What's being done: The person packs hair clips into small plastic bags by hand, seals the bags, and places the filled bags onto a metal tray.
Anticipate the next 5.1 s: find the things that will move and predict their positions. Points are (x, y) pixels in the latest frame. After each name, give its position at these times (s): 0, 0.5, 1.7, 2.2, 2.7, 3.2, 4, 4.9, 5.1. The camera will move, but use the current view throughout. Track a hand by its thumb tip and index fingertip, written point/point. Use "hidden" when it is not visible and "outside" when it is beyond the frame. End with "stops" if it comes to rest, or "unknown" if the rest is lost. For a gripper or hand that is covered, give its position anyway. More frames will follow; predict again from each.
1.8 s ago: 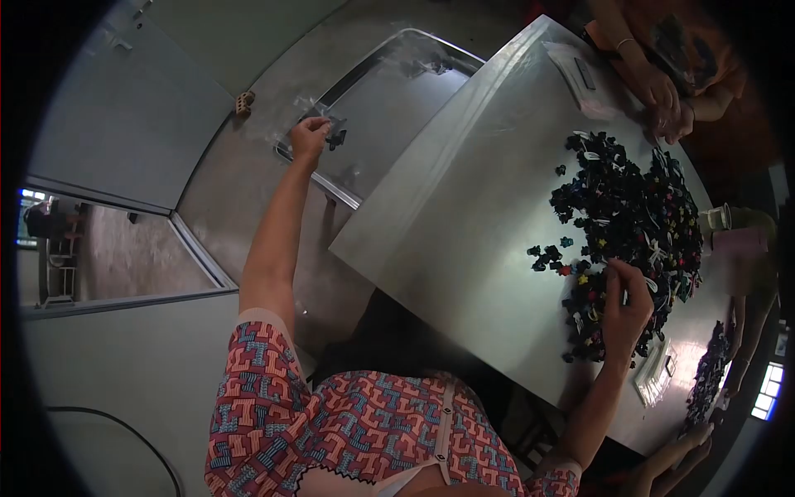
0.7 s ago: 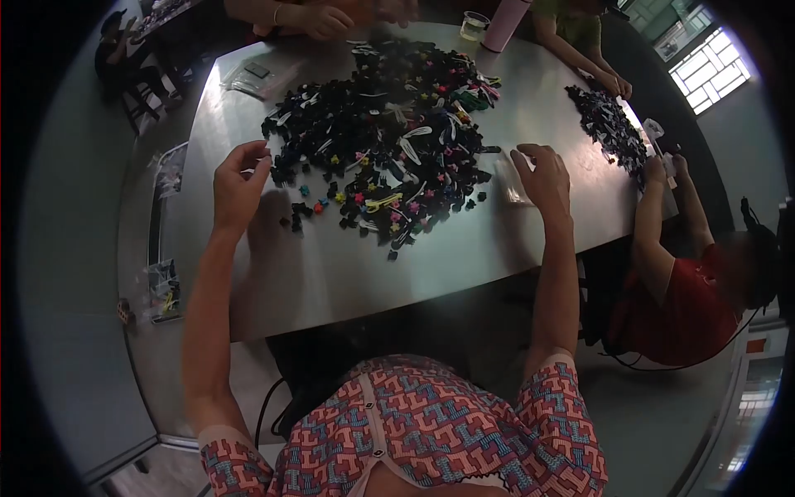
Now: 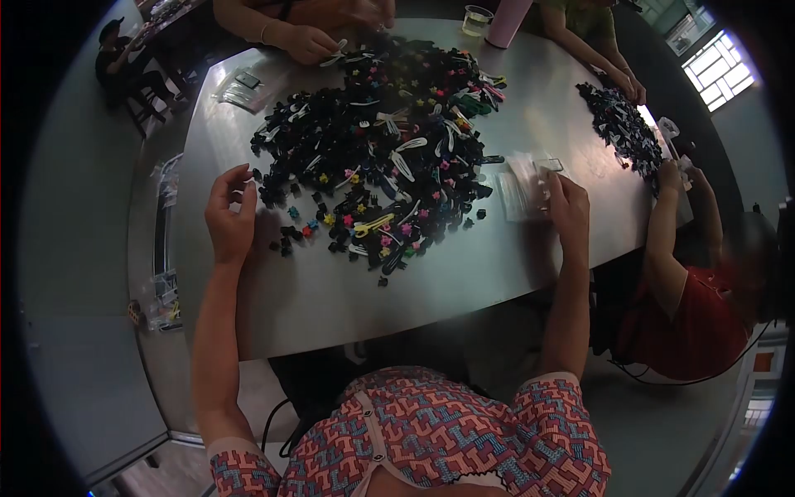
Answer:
small clear plastic bag: (532, 178) (543, 178) (291, 192) (301, 198) (282, 215) (291, 224) (270, 187) (276, 181) (274, 181)
small black claw clip: hidden hidden hidden hidden hidden hidden hidden (330, 170) (346, 190)
left hand: (249, 184)/(245, 167) (256, 185)/(255, 171) (289, 200)/(300, 191) (292, 226)/(291, 175) (290, 232)/(278, 161) (298, 248)/(306, 189) (277, 221)/(277, 165) stops
right hand: (550, 177)/(541, 179) (564, 163)/(551, 153) (315, 196)/(302, 169) (310, 217)/(312, 204) (304, 243)/(302, 237) (301, 251)/(273, 236) (334, 169)/(332, 156) (341, 174)/(333, 163) (351, 183)/(352, 175)

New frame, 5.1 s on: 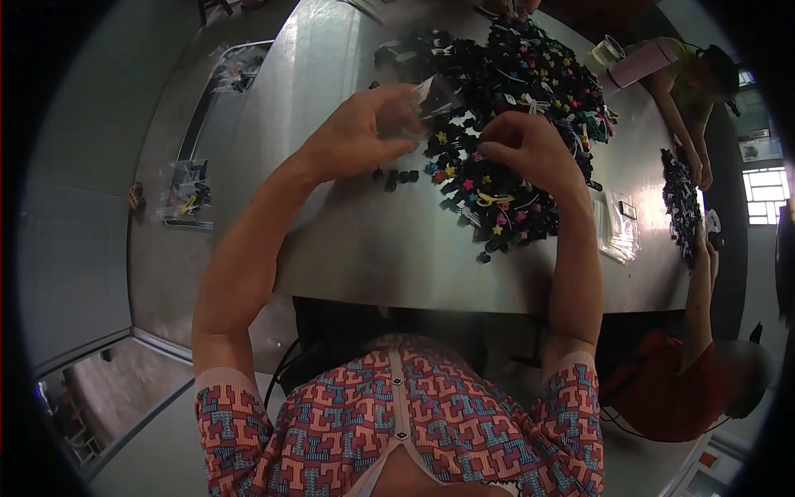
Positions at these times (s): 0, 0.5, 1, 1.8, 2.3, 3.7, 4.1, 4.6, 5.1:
small clear plastic bag: (417, 107) (417, 109) (423, 120) (415, 103) (415, 102) (406, 94) (413, 99) (416, 103) (416, 116)
white snap hair clip: (544, 139) (544, 139) (544, 139) (544, 139) (544, 139) (544, 139) (541, 137) (485, 110) (430, 99)
small black claw clip: (478, 152) (461, 134) (436, 121) hidden hidden hidden hidden hidden hidden
small black claw clip: hidden hidden hidden (450, 126) (468, 123) hidden hidden hidden hidden
left hand: (409, 146)/(419, 94) (409, 147)/(420, 94) (421, 153)/(431, 107) (412, 138)/(427, 93) (412, 140)/(421, 97) (407, 128)/(412, 90) (411, 133)/(415, 94) (413, 140)/(421, 101) (422, 154)/(435, 106)
right hand: (488, 148)/(488, 140) (467, 131)/(473, 121) (444, 122)/(442, 108) (458, 135)/(462, 120) (480, 127)/(481, 114) (560, 108)/(563, 96) (554, 144)/(556, 134) (511, 126)/(508, 113) (448, 111)/(449, 97)

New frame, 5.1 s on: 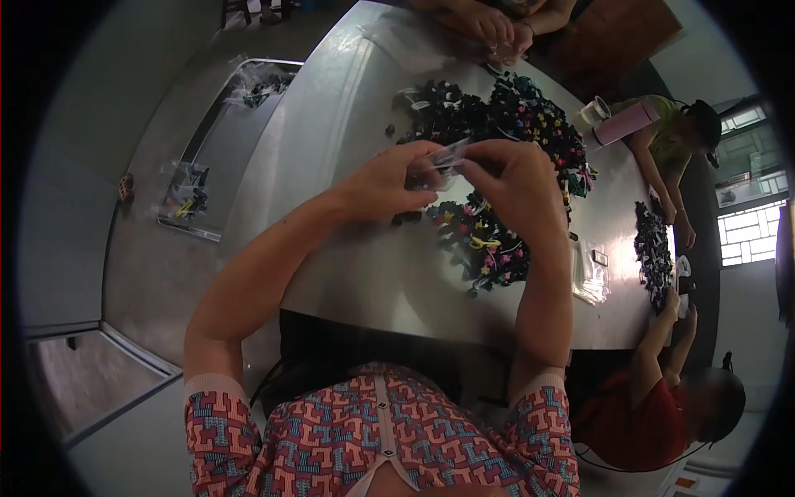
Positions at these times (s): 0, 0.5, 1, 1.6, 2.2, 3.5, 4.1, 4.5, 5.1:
small clear plastic bag: (437, 165) (441, 147) (428, 146) (196, 168) (186, 190) stops
small clear plastic bag: hidden hidden hidden hidden hidden hidden (589, 265) (590, 266) (617, 245)
left hand: (432, 198)/(448, 157) (438, 190)/(445, 159) (419, 157)/(417, 146) (197, 168)/(196, 165) (195, 204)/(176, 203) (385, 132)/(388, 107) (376, 133)/(377, 108) (377, 136)/(379, 110) (412, 148)/(410, 143)
right hand: (464, 165)/(465, 152) (451, 175)/(451, 154) (440, 154)/(437, 145) (366, 242)/(358, 236) (363, 240)/(353, 233) (590, 265)/(596, 261) (599, 270)/(594, 269) (609, 274)/(602, 270) (613, 254)/(610, 252)

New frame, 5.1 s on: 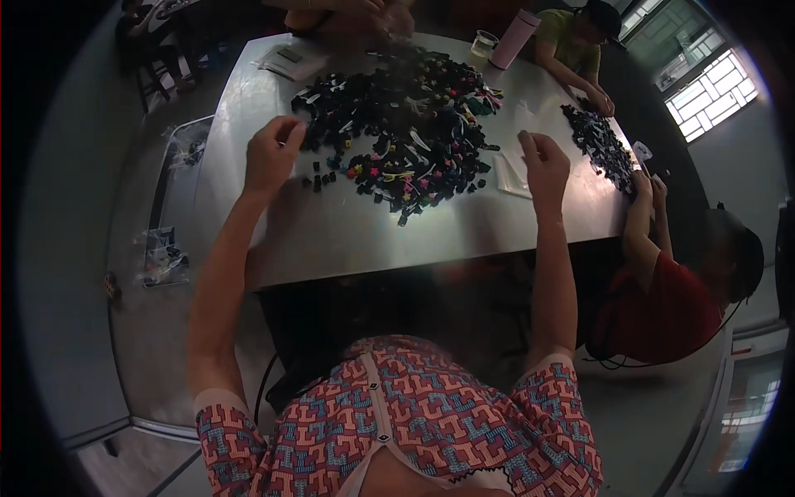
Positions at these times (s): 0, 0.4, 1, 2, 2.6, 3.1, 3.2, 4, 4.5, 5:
small clear plastic bag: (524, 128) (327, 127) (339, 116) (331, 148) (335, 151) (322, 138) (318, 136) (316, 134) (322, 130) (323, 135)
small black claw clip: hidden hidden hidden hidden hidden hidden hidden (360, 125) (356, 107) (327, 120)
left hand: (302, 126)/(302, 125) (317, 118)/(334, 135) (330, 136)/(331, 126) (329, 174)/(337, 116) (331, 173)/(338, 119) (325, 164)/(332, 116) (319, 160)/(326, 109) (319, 157)/(320, 115) (320, 156)/(318, 115) (326, 157)/(323, 115)
right hand: (523, 136)/(523, 138) (343, 159)/(346, 150) (362, 133)/(361, 108) (346, 179)/(336, 156) (345, 177)/(341, 165) (350, 154)/(349, 140) (372, 122)/(368, 110) (368, 127)/(366, 121) (366, 111)/(365, 98) (339, 129)/(338, 118)

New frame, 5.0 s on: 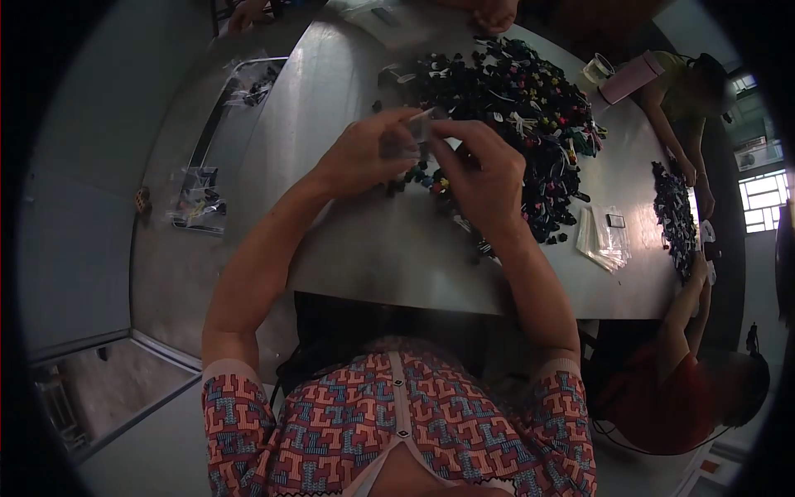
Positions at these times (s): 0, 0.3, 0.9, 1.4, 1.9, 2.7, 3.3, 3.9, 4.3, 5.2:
small clear plastic bag: (411, 135) (401, 112) (406, 118) (414, 131) (419, 151) (423, 139) (425, 136) (425, 138) (424, 136) (414, 146)
white snap hair clip: (513, 171) (513, 171) (513, 171) (513, 171) (513, 171) (513, 171) (486, 152) (472, 153) (478, 153) (425, 131)
small black claw clip: hidden (432, 182) (461, 153) (453, 145) (427, 143) hidden hidden hidden hidden hidden
left hand: (409, 164)/(417, 110) (397, 143)/(397, 98) (402, 150)/(402, 107) (406, 159)/(414, 117) (421, 171)/(433, 129) (416, 171)/(430, 133) (417, 170)/(428, 131) (417, 169)/(429, 132) (418, 169)/(429, 130) (422, 175)/(435, 134)
right hand: (436, 144)/(440, 130) (446, 183)/(451, 169) (472, 155)/(469, 152) (462, 145)/(457, 140) (436, 143)/(441, 132) (520, 170)/(525, 164) (485, 159)/(491, 151) (473, 161)/(484, 149) (476, 157)/(485, 149) (447, 147)/(434, 127)

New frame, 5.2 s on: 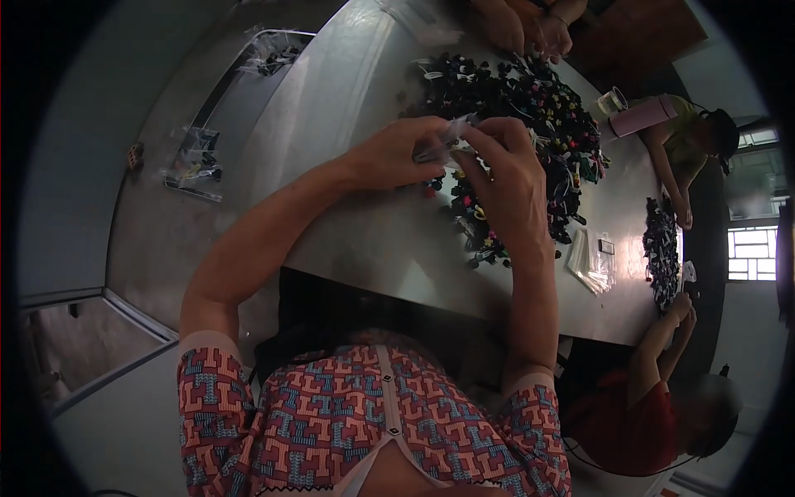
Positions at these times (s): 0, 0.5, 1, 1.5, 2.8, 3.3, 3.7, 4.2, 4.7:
small clear plastic bag: (443, 142) (451, 144) (287, 76) (201, 143) (201, 156) stops
small clear plastic bag: hidden hidden hidden hidden hidden (599, 255) (598, 255) (480, 137) (474, 144)
left hand: (439, 172)/(458, 135) (441, 172)/(458, 133) (314, 45)/(323, 32) (201, 130)/(202, 125) (459, 115)/(455, 79) (458, 125)/(464, 96) (467, 136)/(474, 113) (467, 99)/(488, 163) (468, 139)/(479, 146)
right hand: (474, 149)/(465, 127) (468, 151)/(465, 140) (475, 147)/(470, 138) (474, 152)/(470, 146) (591, 262)/(597, 255) (597, 264)/(596, 262) (610, 263)/(607, 260) (504, 165)/(502, 152) (502, 164)/(504, 151)

